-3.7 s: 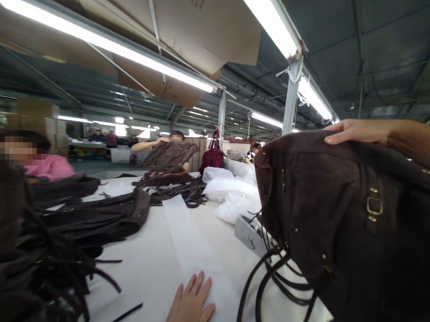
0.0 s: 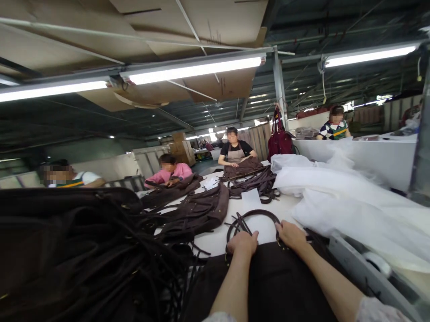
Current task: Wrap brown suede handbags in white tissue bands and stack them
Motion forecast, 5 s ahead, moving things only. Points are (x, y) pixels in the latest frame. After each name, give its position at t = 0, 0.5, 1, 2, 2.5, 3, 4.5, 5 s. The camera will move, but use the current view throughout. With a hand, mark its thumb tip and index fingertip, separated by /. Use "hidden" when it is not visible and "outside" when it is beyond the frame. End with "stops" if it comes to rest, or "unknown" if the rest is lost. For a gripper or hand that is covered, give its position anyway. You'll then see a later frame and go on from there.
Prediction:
brown suede handbag: (269, 288) (268, 287) (268, 286) (273, 280) (269, 275) (265, 267) (282, 252) (282, 253)
left hand: (255, 236)/(247, 238) (251, 235)/(244, 228) (246, 224)/(243, 226) (276, 219)/(275, 219) (245, 214)/(241, 212) (241, 191)/(237, 189) (244, 198)/(244, 192) (244, 199)/(244, 192)
right hand: (276, 227)/(282, 229) (279, 228)/(282, 220) (275, 220)/(276, 217) (273, 220)/(271, 214) (276, 227)/(272, 226) (276, 225)/(271, 221) (356, 222)/(359, 221) unknown

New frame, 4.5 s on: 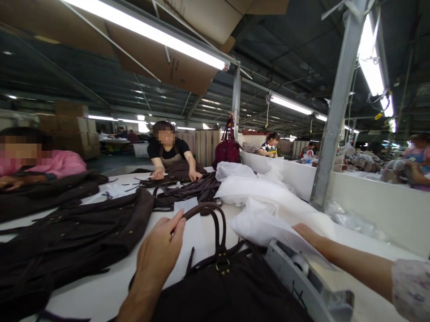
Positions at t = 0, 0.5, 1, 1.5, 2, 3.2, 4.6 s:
brown suede handbag: (225, 295) (226, 297) (223, 296) (224, 290) (216, 301) (207, 304) (206, 310)
small white tissue strip: hidden hidden hidden (279, 209) (258, 224) (209, 212) (207, 206)
left hand: (181, 220)/(183, 211) (182, 221)/(183, 211) (181, 222)/(182, 212) (180, 222)/(182, 212) (177, 226)/(181, 215) (205, 197)/(201, 204) (199, 201)/(204, 201)

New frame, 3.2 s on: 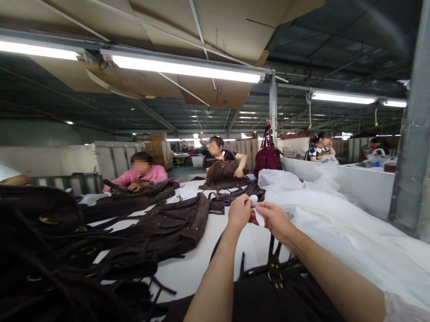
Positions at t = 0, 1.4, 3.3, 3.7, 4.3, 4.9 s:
brown suede handbag: (262, 300) (262, 305) outside outside outside outside
long white tissue band: (250, 246) (250, 246) (250, 246) (250, 246) (250, 246) (246, 261)
small white tissue strip: (257, 213) (255, 207) (251, 229) stops
left hand: (253, 199)/(250, 205) (248, 202)/(253, 202) (247, 267)/(241, 268) (263, 267)/(261, 271) (267, 277)/(267, 288) (262, 303)/(259, 275)
right hand: (257, 210)/(258, 208) (253, 195)/(255, 200) (247, 211)/(245, 206) (250, 244)/(252, 247) (244, 244)/(251, 243) (254, 238)/(254, 240)

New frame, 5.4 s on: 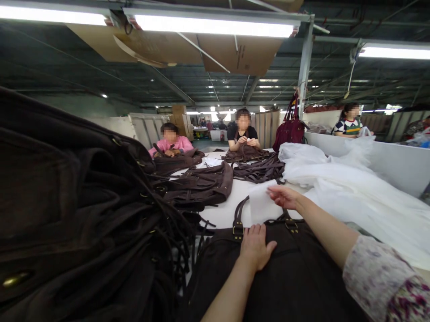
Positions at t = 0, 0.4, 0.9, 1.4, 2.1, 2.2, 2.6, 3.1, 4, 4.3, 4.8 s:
brown suede handbag: (269, 273) (269, 273) (269, 273) (269, 273) (273, 314) outside outside outside outside outside (302, 319)
long white tissue band: (263, 202) (284, 246) outside outside stops
right hand: (267, 189)/(269, 190) (300, 272)/(301, 273) outside outside outside outside unknown

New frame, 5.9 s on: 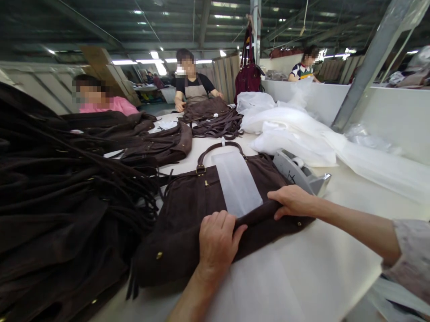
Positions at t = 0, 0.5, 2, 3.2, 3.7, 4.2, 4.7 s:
brown suede handbag: (225, 213) (223, 212) (215, 214) (235, 218) (241, 221) stops
left hand: (243, 223)/(234, 226) (235, 229)/(234, 233) (255, 240)/(277, 227) outside/(127, 303) (156, 293)/(147, 287) outside (188, 310)/(197, 284)
right hand: (277, 218)/(277, 204) (287, 214)/(282, 210) (313, 226)/(282, 215) (261, 251)/(248, 237) (262, 259)/(248, 240) (259, 259)/(244, 245) (258, 256)/(240, 247)

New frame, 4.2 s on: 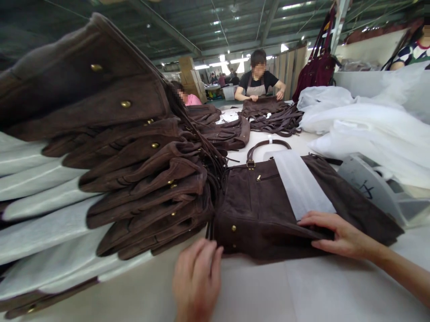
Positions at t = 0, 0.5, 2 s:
left hand: (220, 254)/(221, 244) (248, 253)/(256, 239) (228, 233)/(232, 235)
right hand: (313, 245)/(298, 228) (313, 242)/(294, 228) (311, 236)/(286, 234)

